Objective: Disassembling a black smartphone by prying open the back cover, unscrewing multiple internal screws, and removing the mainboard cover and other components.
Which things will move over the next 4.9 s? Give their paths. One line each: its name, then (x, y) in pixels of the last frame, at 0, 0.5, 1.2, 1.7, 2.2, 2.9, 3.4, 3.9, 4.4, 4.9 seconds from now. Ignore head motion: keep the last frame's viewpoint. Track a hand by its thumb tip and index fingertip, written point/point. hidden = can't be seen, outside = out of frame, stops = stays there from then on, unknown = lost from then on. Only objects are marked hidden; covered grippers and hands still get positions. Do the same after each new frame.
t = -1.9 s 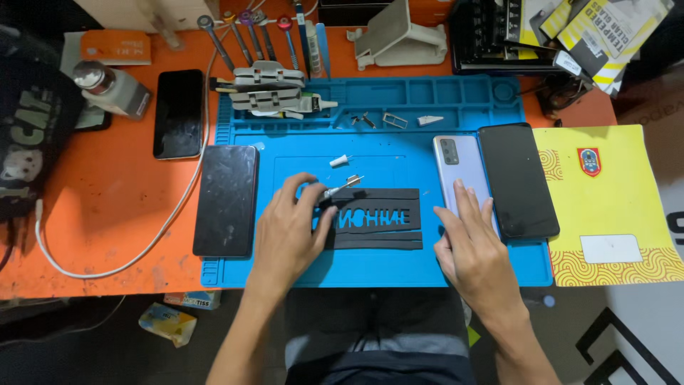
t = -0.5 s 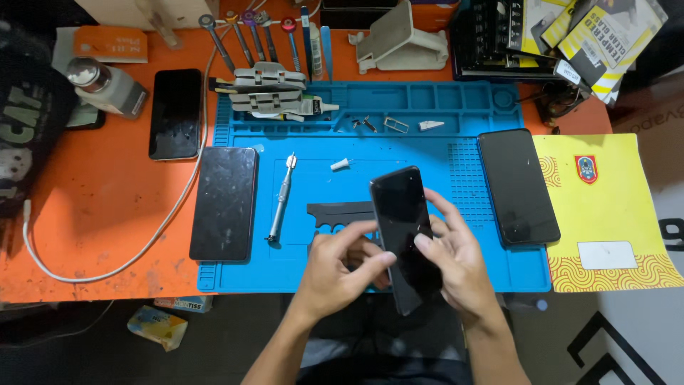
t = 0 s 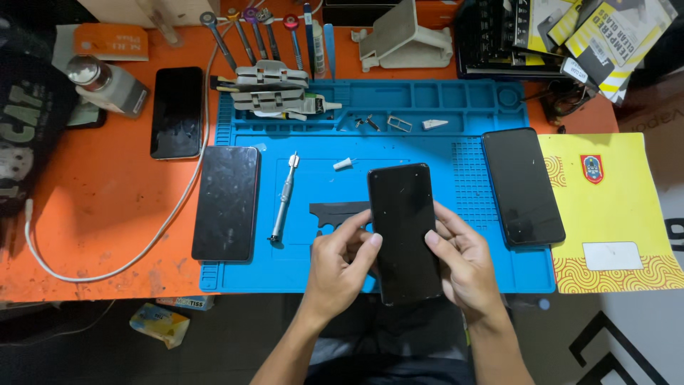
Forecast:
Oppo smartphone body: (405, 233) (403, 237) (418, 225) (463, 240) (444, 233) (439, 240) (438, 239) (433, 240) (433, 242) (418, 234)
iridescent lavender phone back cover: hidden hidden hidden (463, 240) (444, 233) (439, 240) (438, 239) (433, 240) (433, 242) (418, 234)
small white glue cap: (342, 164) (342, 164) (342, 164) (342, 164) (342, 164) (349, 162) (325, 151) (299, 138) stops
left hand: (378, 238)/(382, 208) (368, 235)/(369, 202) (398, 262)/(385, 215) (456, 294)/(467, 271) (424, 277)/(401, 212) (343, 166)/(341, 155) (294, 145)/(300, 137) (351, 189)/(353, 173) (394, 247)/(400, 209) (384, 252)/(390, 219)
right hand: (428, 235)/(424, 199) (427, 243)/(437, 189) (439, 238)/(467, 176) (509, 217)/(439, 181) (469, 222)/(433, 197) (465, 214)/(429, 204) (464, 219)/(425, 204) (450, 224)/(423, 207) (445, 239)/(448, 196) (429, 238)/(426, 191)

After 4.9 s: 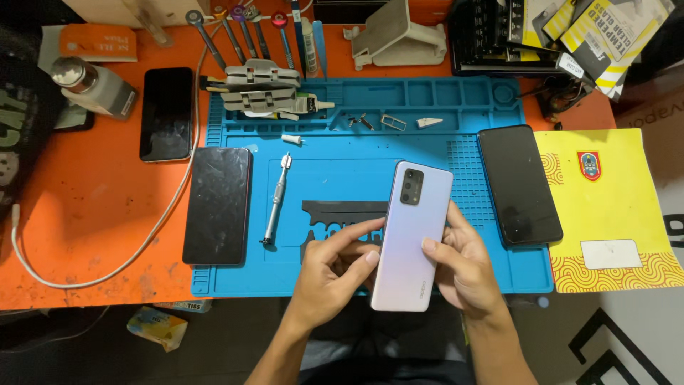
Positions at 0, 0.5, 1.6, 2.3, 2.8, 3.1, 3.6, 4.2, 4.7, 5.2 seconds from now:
Oppo smartphone body: (413, 236) (412, 234) (411, 233) (407, 247) (403, 267) (401, 265) (381, 205) (391, 207) stops
iridescent lavender phone back cover: (413, 236) (412, 234) (411, 233) (407, 247) (403, 267) (401, 265) (381, 205) (391, 207) stops
left hand: (377, 255)/(383, 221) (374, 252)/(381, 218) (374, 258)/(380, 218) (378, 249)/(377, 207) (365, 240)/(371, 192) (354, 223)/(362, 195) (327, 222)/(313, 207) (331, 229)/(317, 194) (335, 232)/(322, 188) (333, 234)/(320, 198)
right hand: (424, 240)/(420, 192) (423, 238)/(424, 187) (423, 237)/(427, 187) (414, 246)/(415, 193) (411, 263)/(405, 204) (410, 257)/(405, 199) (414, 255)/(455, 176) (401, 245)/(465, 177) (407, 244)/(463, 167) (399, 240)/(467, 166)

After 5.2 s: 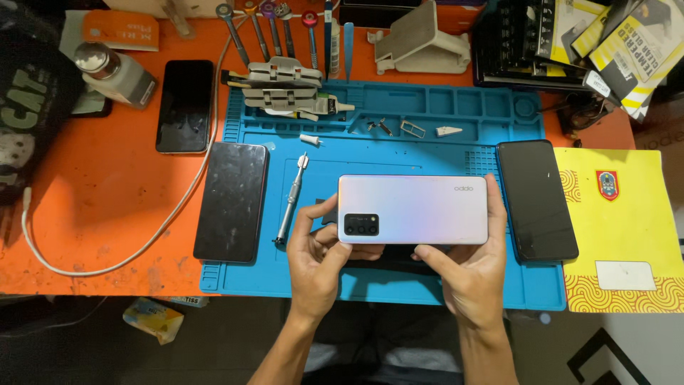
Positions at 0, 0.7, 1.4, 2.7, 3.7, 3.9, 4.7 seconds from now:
Oppo smartphone body: (413, 210) (410, 208) (404, 207) (400, 215) (393, 229) (389, 231) (375, 212)
iridescent lavender phone back cover: (413, 210) (410, 208) (404, 207) (400, 215) (393, 229) (389, 231) (375, 212)
left hand: (350, 238)/(339, 201) (346, 232)/(336, 220) (338, 232)/(333, 217) (333, 227)/(326, 189) (326, 223)/(328, 186) (321, 220)/(328, 186) (339, 209)/(334, 174)
right hand: (417, 248)/(490, 178) (429, 243)/(490, 181) (451, 240)/(482, 191) (476, 250)/(478, 194) (469, 251)/(474, 231) (465, 248)/(472, 242) (414, 278)/(407, 221)

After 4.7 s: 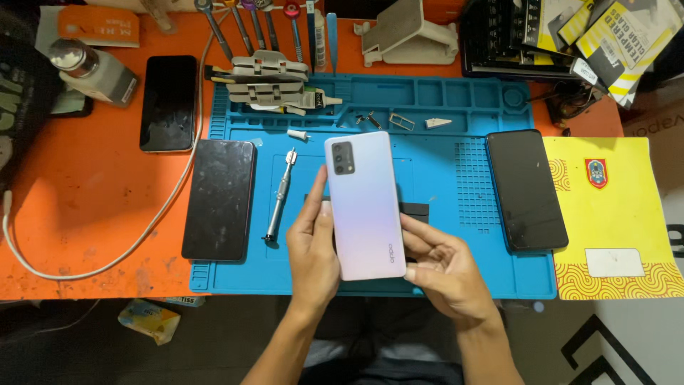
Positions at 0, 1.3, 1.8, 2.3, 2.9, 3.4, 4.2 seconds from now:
Oppo smartphone body: (364, 206) (394, 231) (405, 221) (407, 229) (414, 234) (397, 237) (398, 244)
iridescent lavender phone back cover: (364, 206) (394, 231) (405, 221) (407, 229) (414, 234) (397, 237) (398, 244)
left hand: (327, 204)/(322, 169) (351, 220)/(364, 184) (408, 282)/(367, 202) (405, 285)/(377, 208) (408, 293)/(401, 227) (371, 283)/(377, 220) (372, 297)/(376, 219)
right hand: (404, 272)/(397, 215) (418, 243)/(407, 214) (421, 242)/(458, 184) (432, 238)/(466, 187) (467, 230)/(481, 207) (464, 229)/(464, 225) (484, 216)/(450, 186)

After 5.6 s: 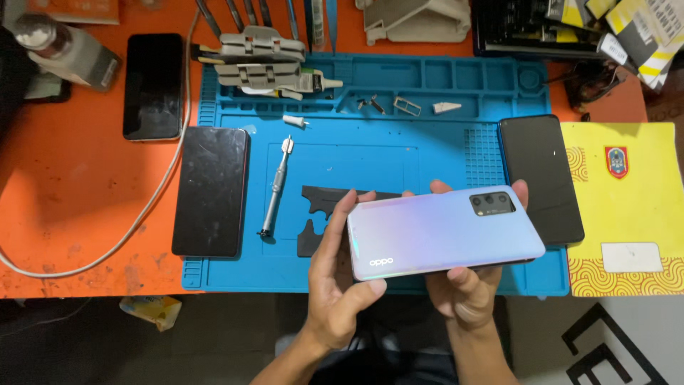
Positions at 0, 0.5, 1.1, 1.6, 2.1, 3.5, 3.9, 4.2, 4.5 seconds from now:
Oppo smartphone body: (444, 235) (443, 234) (441, 234) (444, 232) (444, 237) (425, 252) (423, 254) (441, 277) (454, 268)
iridescent lavender phone back cover: (444, 231) (445, 228) (445, 230) (448, 230) (447, 235) (392, 182) (393, 184) (337, 156) (267, 170)
left hand: (379, 279)/(354, 195) (367, 275)/(351, 196) (368, 277)/(350, 197) (372, 280)/(354, 197) (371, 264)/(356, 196) (336, 233)/(333, 256) (333, 226)/(333, 234) (294, 217)/(289, 224) (271, 228)/(233, 192)
right hand: (456, 271)/(517, 188) (452, 266)/(514, 185) (452, 262)/(512, 183) (456, 262)/(514, 181) (458, 263)/(516, 181) (438, 249)/(491, 179) (436, 249)/(485, 179) (458, 260)/(473, 184) (477, 251)/(489, 183)

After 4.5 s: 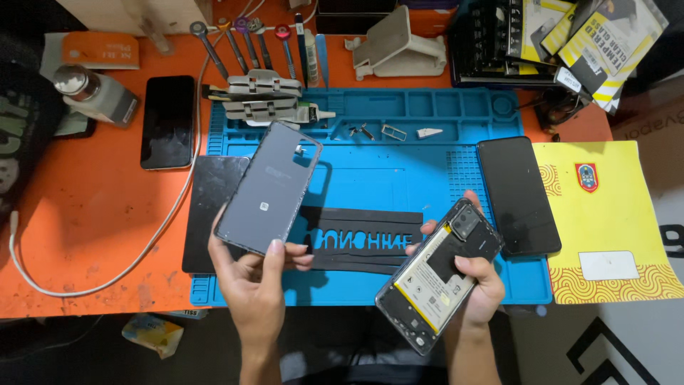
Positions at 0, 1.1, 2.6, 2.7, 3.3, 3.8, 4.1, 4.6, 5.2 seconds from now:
Oppo smartphone body: (439, 275) (416, 259) (378, 220) stops
iridescent lavender phone back cover: (269, 190) (219, 200) stops
silver precision screwdriver: (278, 209) (276, 208) (263, 225) (260, 225) (281, 238) (328, 222) (325, 216) (311, 226) (314, 229)
left hand: (274, 242)/(239, 211) (282, 221)/(267, 225) (295, 223)/(235, 195) (294, 222)/(232, 196) (306, 233)/(251, 211) (328, 240)/(338, 210) (336, 228)/(338, 192) (329, 230)/(321, 199) (324, 236)/(324, 194)
right hand: (457, 258)/(467, 198) (425, 249)/(430, 213) (359, 228)/(346, 186) (356, 237)/(348, 188) (354, 245)/(346, 223) stops

